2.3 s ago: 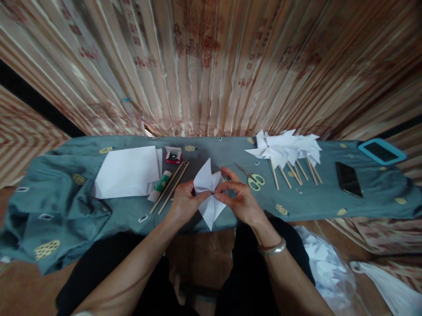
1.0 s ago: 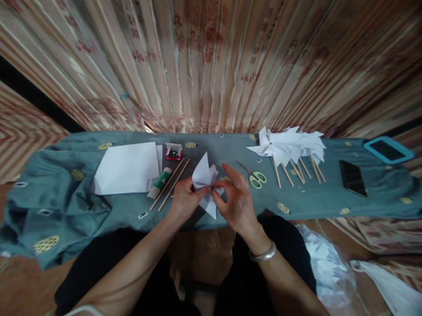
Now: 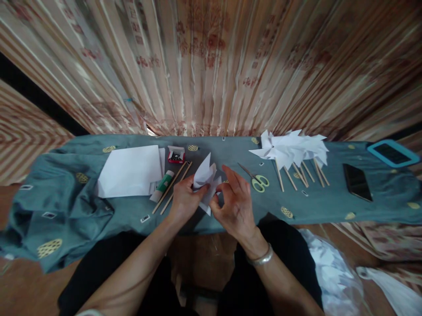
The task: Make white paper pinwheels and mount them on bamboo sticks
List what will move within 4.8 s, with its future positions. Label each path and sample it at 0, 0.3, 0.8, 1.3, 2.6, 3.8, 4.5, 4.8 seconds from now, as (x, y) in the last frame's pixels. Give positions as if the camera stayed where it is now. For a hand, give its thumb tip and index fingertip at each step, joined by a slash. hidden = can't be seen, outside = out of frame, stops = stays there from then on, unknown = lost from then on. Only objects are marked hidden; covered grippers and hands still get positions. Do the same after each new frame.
white paper pinwheel: (208, 183) (201, 180) (207, 183) (212, 186) (215, 187) (196, 173) (199, 175) (202, 178)
left hand: (209, 185)/(208, 179) (203, 178)/(198, 176) (210, 181)/(204, 179) (217, 186)/(210, 182) (220, 191)/(214, 186) (204, 177)/(195, 172) (204, 179)/(197, 174) (207, 180)/(200, 177)
right hand: (219, 194)/(215, 192) (234, 191)/(232, 189) (240, 200)/(238, 185) (231, 218)/(221, 212) (224, 198)/(220, 197) (270, 179)/(264, 176) (234, 192)/(228, 190) (235, 194)/(228, 191)

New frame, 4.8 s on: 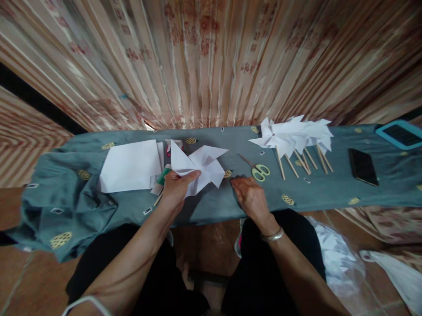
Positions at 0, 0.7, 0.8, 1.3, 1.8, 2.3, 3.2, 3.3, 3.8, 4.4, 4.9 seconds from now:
white paper pinwheel: (198, 169) (210, 172) (212, 172) (217, 175) (217, 176) (219, 176) (218, 179) stops
left hand: (203, 171)/(197, 169) (212, 175)/(208, 172) (215, 176)/(210, 172) (223, 182)/(219, 175) (222, 184)/(220, 177) (223, 185)/(219, 180) (223, 186)/(219, 186) (223, 187)/(219, 187) (225, 191)/(221, 186) (223, 189)/(220, 184) (223, 187)/(219, 181)
right hand: (233, 184)/(227, 182) (230, 189)/(225, 188) (227, 191)/(222, 190) (228, 189)/(224, 187) (228, 189)/(224, 188) (228, 189)/(225, 189) (226, 191)/(226, 192) (227, 191)/(226, 192) (227, 190)/(226, 190) (224, 190)/(242, 163) (222, 188)/(248, 162)

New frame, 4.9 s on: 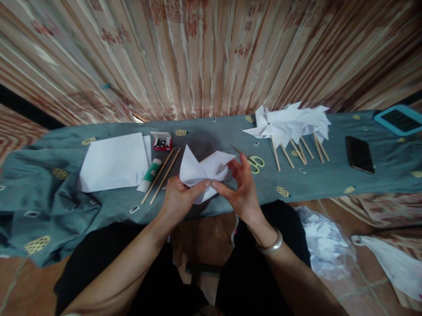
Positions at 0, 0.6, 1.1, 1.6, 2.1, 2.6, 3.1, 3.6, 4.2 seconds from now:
right hand: (212, 183)/(240, 154) (213, 183)/(219, 182) (212, 185)/(215, 184) (212, 184)/(215, 185) stops

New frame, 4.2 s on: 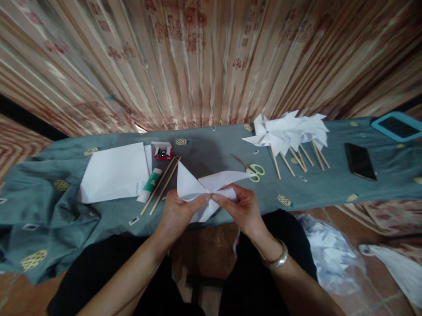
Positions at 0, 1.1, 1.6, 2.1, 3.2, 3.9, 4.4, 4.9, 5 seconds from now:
white paper pinwheel: (209, 191) (231, 183) (179, 201) (184, 176) (223, 211) (227, 211) (226, 211) (231, 193) (230, 191)
bamboo stick: (166, 198) (166, 198) (166, 198) (166, 198) (226, 188) (230, 187) (231, 187) hidden hidden
small metal thumbtack: (211, 195) (233, 187) hidden hidden hidden hidden hidden (240, 192) (237, 191)
left hand: (210, 196)/(207, 191) (200, 203)/(197, 179) (235, 215)/(244, 219) unknown
right hand: (212, 196)/(214, 199) (237, 190)/(236, 184) (204, 206)/(193, 202) (202, 180)/(196, 179) (255, 213)/(241, 198) (266, 210)/(250, 194) (266, 211)/(252, 195) (245, 194)/(243, 194) (240, 193)/(240, 195)

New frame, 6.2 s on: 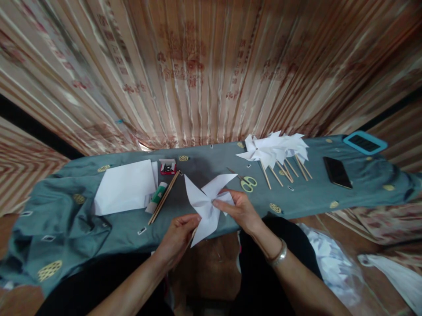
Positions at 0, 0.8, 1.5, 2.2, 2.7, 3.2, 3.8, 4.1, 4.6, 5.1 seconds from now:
white paper pinwheel: (210, 204) (205, 212) (200, 211) (199, 219) (199, 220) (199, 220) (197, 218) stops
bamboo stick: hidden hidden (185, 269) (198, 284) (197, 278) (197, 275) (196, 273) (194, 274) (196, 271) (194, 269)
left hand: (208, 220)/(206, 225) (204, 231)/(204, 230) (204, 234)/(203, 229) (206, 251)/(208, 256) (203, 249)/(206, 249) (202, 247)/(207, 248) (199, 242)/(209, 243) (198, 240)/(207, 249) (200, 238)/(206, 250) (202, 242)/(206, 246)
right hand: (212, 202)/(213, 199) (205, 212)/(206, 207) (201, 211)/(203, 207) (197, 220)/(203, 215) (199, 221)/(205, 213) (200, 222)/(206, 212) unknown

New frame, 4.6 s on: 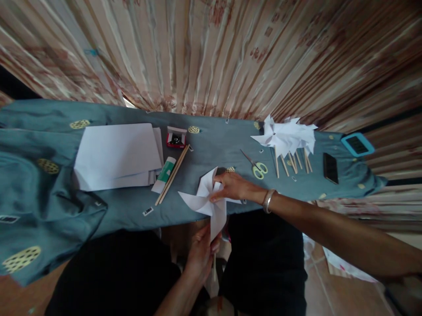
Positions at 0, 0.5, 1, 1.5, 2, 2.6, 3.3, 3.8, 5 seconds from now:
white paper pinwheel: (210, 200) (211, 200) (211, 200) (211, 198) (211, 199) (209, 197) (215, 177) (241, 148) (241, 156)
bamboo stick: (214, 255) (211, 253) (214, 255) (213, 255) (211, 255) (210, 250) (220, 233) (239, 202) (229, 197)
small metal thumbtack: hidden hidden hidden hidden hidden hidden (215, 175) (243, 147) (242, 155)
left hand: (219, 223)/(219, 233) (221, 228)/(219, 229) (222, 230)/(220, 228) (219, 226)/(219, 231) (217, 221)/(219, 230) (219, 226)/(216, 231) (230, 213)/(227, 210) (251, 185)/(242, 180) (235, 195)/(230, 189)
right hand: (210, 200)/(214, 194) (212, 201)/(214, 194) (211, 200)/(218, 193) (210, 200)/(217, 192) (211, 198)/(216, 193) (211, 198)/(217, 193) (245, 207)/(238, 208) (221, 208)/(222, 215) (270, 178)/(262, 171)

